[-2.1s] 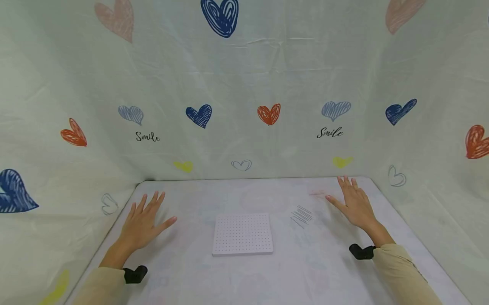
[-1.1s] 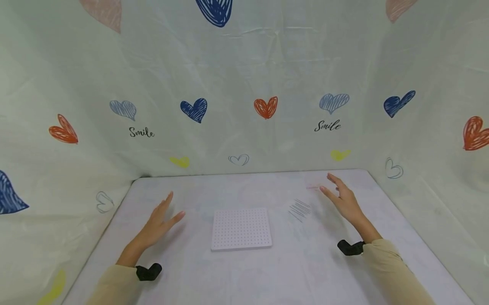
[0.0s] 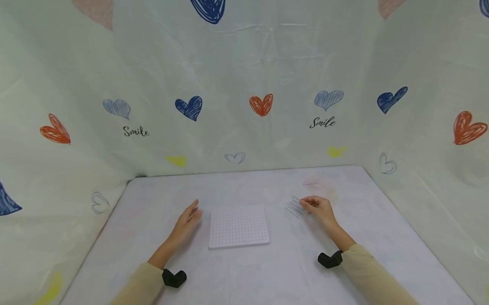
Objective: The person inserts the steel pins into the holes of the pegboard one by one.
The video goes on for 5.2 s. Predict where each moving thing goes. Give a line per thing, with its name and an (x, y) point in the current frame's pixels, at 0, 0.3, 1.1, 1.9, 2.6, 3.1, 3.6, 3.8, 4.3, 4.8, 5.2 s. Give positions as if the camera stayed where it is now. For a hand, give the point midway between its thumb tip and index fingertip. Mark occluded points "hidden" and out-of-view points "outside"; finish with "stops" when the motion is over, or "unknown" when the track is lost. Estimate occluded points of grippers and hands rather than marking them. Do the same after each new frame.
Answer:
thin steel pin: (292, 213) (292, 213) (292, 213) (289, 211) (290, 212) (289, 213) (289, 214) (289, 213) (289, 209) (288, 205) (280, 208)
left hand: (196, 207) (201, 210) (206, 215) stops
right hand: (300, 202) (296, 206) (292, 213) (290, 215) (290, 215) (290, 215) (289, 216) (290, 215) (289, 212) (288, 207) (280, 204)

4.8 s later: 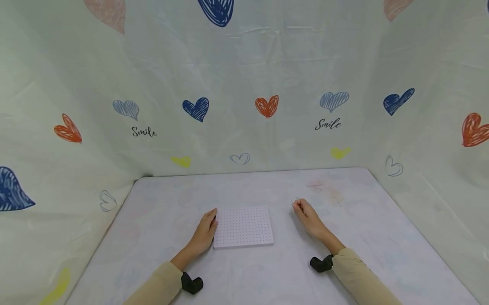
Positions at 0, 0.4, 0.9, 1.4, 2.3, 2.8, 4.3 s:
thin steel pin: (293, 206) (285, 209) (270, 209) (250, 210) (227, 214) stops
right hand: (293, 208) (284, 205) (270, 206) (251, 207) (225, 213) (222, 214) (230, 209)

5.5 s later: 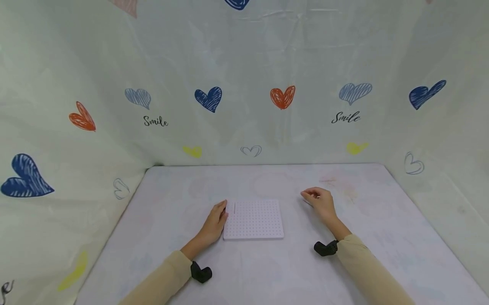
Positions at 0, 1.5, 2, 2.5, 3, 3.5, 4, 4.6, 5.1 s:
thin steel pin: (307, 202) (308, 203) (308, 203) (307, 204) (307, 204) (308, 203) (313, 198) (308, 201) (296, 200)
right hand: (301, 195) (308, 205) (308, 206) (308, 206) (308, 207) (309, 205) (314, 198) (309, 196) (297, 197)

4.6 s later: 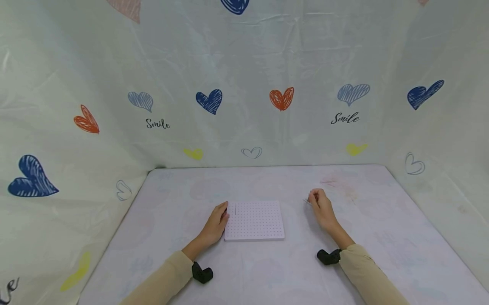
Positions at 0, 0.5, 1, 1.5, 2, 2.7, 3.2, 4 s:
thin steel pin: (308, 201) (296, 200) (279, 201) (260, 202) (246, 206) (239, 209) stops
right hand: (309, 196) (297, 197) (280, 197) (260, 199) (246, 202) (238, 205) stops

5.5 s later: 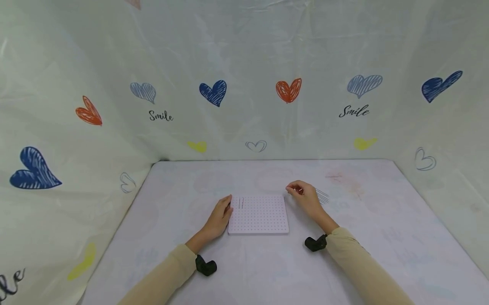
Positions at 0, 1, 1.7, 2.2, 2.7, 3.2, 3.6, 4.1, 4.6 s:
right hand: (286, 189) (311, 194) (312, 197) (313, 199) (313, 200) (313, 201) (312, 200) stops

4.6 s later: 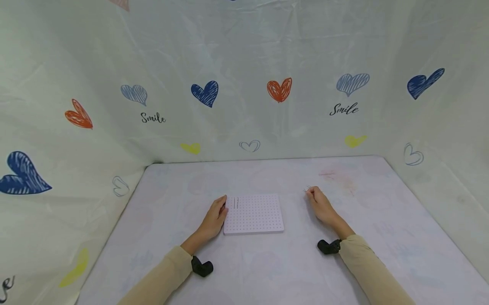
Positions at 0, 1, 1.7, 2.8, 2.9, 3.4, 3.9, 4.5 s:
thin steel pin: (306, 192) (293, 198) (275, 199) (248, 201) (246, 201) (241, 203) stops
right hand: (306, 194) (293, 194) (276, 194) (249, 197) (247, 198) (241, 201) (239, 202) (239, 204)

